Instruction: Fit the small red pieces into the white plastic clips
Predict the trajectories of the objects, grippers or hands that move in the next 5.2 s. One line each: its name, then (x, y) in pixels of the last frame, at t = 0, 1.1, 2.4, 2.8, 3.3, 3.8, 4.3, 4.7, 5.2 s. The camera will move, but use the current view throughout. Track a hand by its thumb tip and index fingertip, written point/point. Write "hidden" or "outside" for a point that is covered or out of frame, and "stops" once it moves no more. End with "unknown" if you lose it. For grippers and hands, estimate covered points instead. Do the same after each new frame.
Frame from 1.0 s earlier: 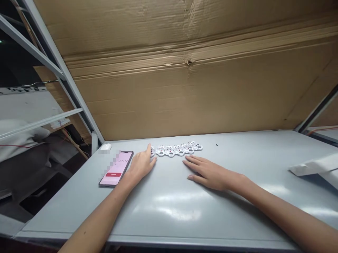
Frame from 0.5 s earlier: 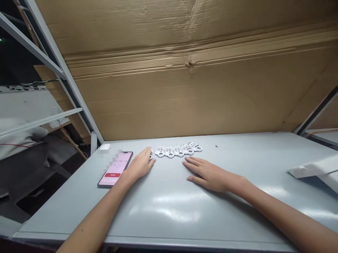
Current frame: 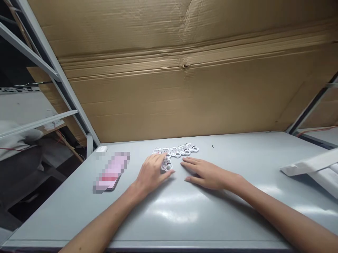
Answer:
white plastic clip: (167, 165) (180, 177) (181, 175) (181, 176) (180, 176) (180, 176) (157, 158) (149, 153) (148, 151)
small red piece: hidden hidden (192, 150) (213, 154) stops
left hand: (172, 170)/(169, 153) (177, 180)/(179, 169) (178, 180)/(179, 170) (179, 183)/(181, 169) (182, 183)/(183, 170) (182, 183)/(185, 176) (163, 162)/(166, 155) (153, 156)/(156, 150) (157, 162)/(153, 152)
right hand: (186, 180)/(180, 167) (181, 170)/(176, 173) (192, 151)/(189, 150) (198, 145)/(195, 146) (189, 162)/(185, 166) (214, 154)/(209, 157) (190, 164)/(183, 161) (184, 175)/(177, 172) (184, 177)/(178, 171)

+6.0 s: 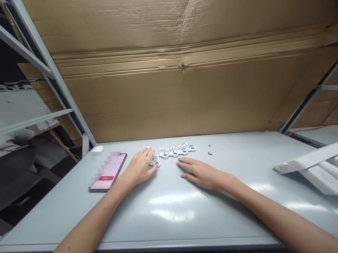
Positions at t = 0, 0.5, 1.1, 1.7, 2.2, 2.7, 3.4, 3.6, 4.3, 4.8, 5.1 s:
white plastic clip: (155, 161) (171, 171) (178, 176) (177, 175) (177, 176) (176, 175) (172, 177) (160, 163) (155, 156) (154, 151) (154, 151)
small red piece: hidden hidden hidden (194, 142) (188, 149) (188, 145) hidden hidden (208, 152) stops
left hand: (157, 164)/(157, 155) (172, 180)/(168, 164) (177, 183)/(177, 171) (177, 181)/(176, 170) (176, 181)/(175, 171) (176, 181)/(177, 170) (175, 183)/(178, 177) (161, 167)/(166, 161) (157, 161)/(160, 149) (164, 176)/(161, 163) (161, 170)/(159, 157)
right hand: (181, 176)/(176, 169) (181, 173)/(175, 168) (181, 173)/(177, 177) (192, 146)/(190, 144) (194, 156)/(189, 148) (194, 148)/(189, 145) (207, 148)/(201, 138) (208, 150)/(203, 141) (181, 179)/(179, 178) (181, 179)/(177, 176) (181, 180)/(176, 176)

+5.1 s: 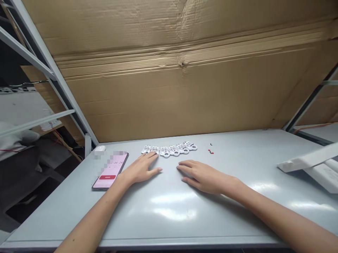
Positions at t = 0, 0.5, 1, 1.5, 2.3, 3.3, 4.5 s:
white plastic clip: (165, 152) (165, 152) (169, 161) (170, 162) (177, 172) (179, 175) (180, 176)
small red piece: hidden hidden hidden hidden hidden (194, 143) (192, 150)
left hand: (162, 169)/(160, 156) (170, 171)/(169, 155) (170, 171)/(172, 162) (167, 165)/(171, 156) (174, 177)/(176, 165) (177, 181)/(176, 172) (178, 183)/(176, 175)
right hand: (182, 179)/(177, 175) (182, 180)/(177, 175) (184, 181)/(177, 174) (184, 180)/(177, 175) (184, 171)/(178, 172) (193, 143)/(193, 145) (190, 149)/(189, 148)

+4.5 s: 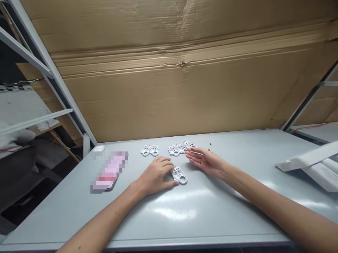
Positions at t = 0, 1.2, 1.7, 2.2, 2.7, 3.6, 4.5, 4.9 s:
white plastic clip: (180, 176) (178, 175) (173, 172) (165, 155) (164, 151) stops
white plastic clip: (174, 150) (174, 150) (174, 150) (174, 150) (174, 150) (174, 159) (180, 167) (179, 167)
small red piece: (192, 150) hidden hidden (205, 149) stops
left hand: (178, 183)/(176, 175) (175, 182)/(178, 169) (174, 176)/(176, 176) (162, 162)/(167, 161) (167, 164)/(166, 156) (173, 173)/(174, 162) (177, 183)/(181, 171) (177, 183)/(182, 172)
right hand: (189, 149)/(189, 148) (205, 148)/(203, 149) (192, 157)/(189, 157) (183, 177)/(178, 174) (183, 177)/(176, 172) (182, 182)/(175, 174) (183, 164)/(182, 168) (187, 152)/(184, 154)

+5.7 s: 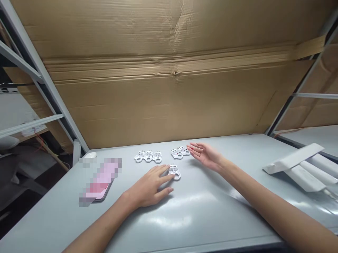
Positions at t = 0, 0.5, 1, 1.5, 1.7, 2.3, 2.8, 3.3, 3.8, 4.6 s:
white plastic clip: (174, 172) (174, 171) (174, 171) (173, 172) (173, 172) (172, 167) (168, 162) (166, 159) (163, 156) (163, 156)
white plastic clip: (177, 154) (177, 154) (177, 154) (177, 154) (177, 154) (177, 154) (176, 153) (177, 158) (175, 162) (175, 167)
small red piece: (189, 146) (195, 144) (204, 143) (204, 147) (205, 149) (205, 154) stops
left hand: (171, 190)/(176, 177) (171, 191)/(176, 177) (172, 192)/(176, 176) (171, 189)/(174, 175) (165, 180)/(167, 168) (166, 180)/(167, 168) (171, 184)/(171, 167) unknown
right hand: (194, 144)/(191, 143) (199, 144)/(197, 140) (204, 144)/(201, 144) (201, 146)/(198, 149) (186, 160)/(181, 157) (178, 175)/(170, 167) (179, 171)/(174, 160) (179, 169)/(174, 164) (181, 172)/(172, 166) (180, 169)/(175, 170)

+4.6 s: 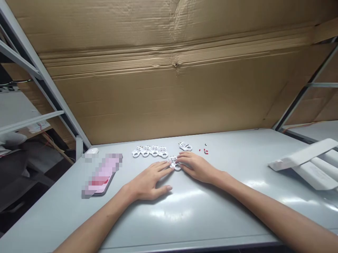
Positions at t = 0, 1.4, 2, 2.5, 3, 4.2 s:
small red piece: hidden (183, 149) (183, 148) (186, 149) (186, 150) (206, 149)
right hand: (180, 165)/(175, 166) (188, 150)/(184, 146) (187, 149)/(184, 147) (186, 148)/(184, 147) (187, 150)/(183, 150) unknown

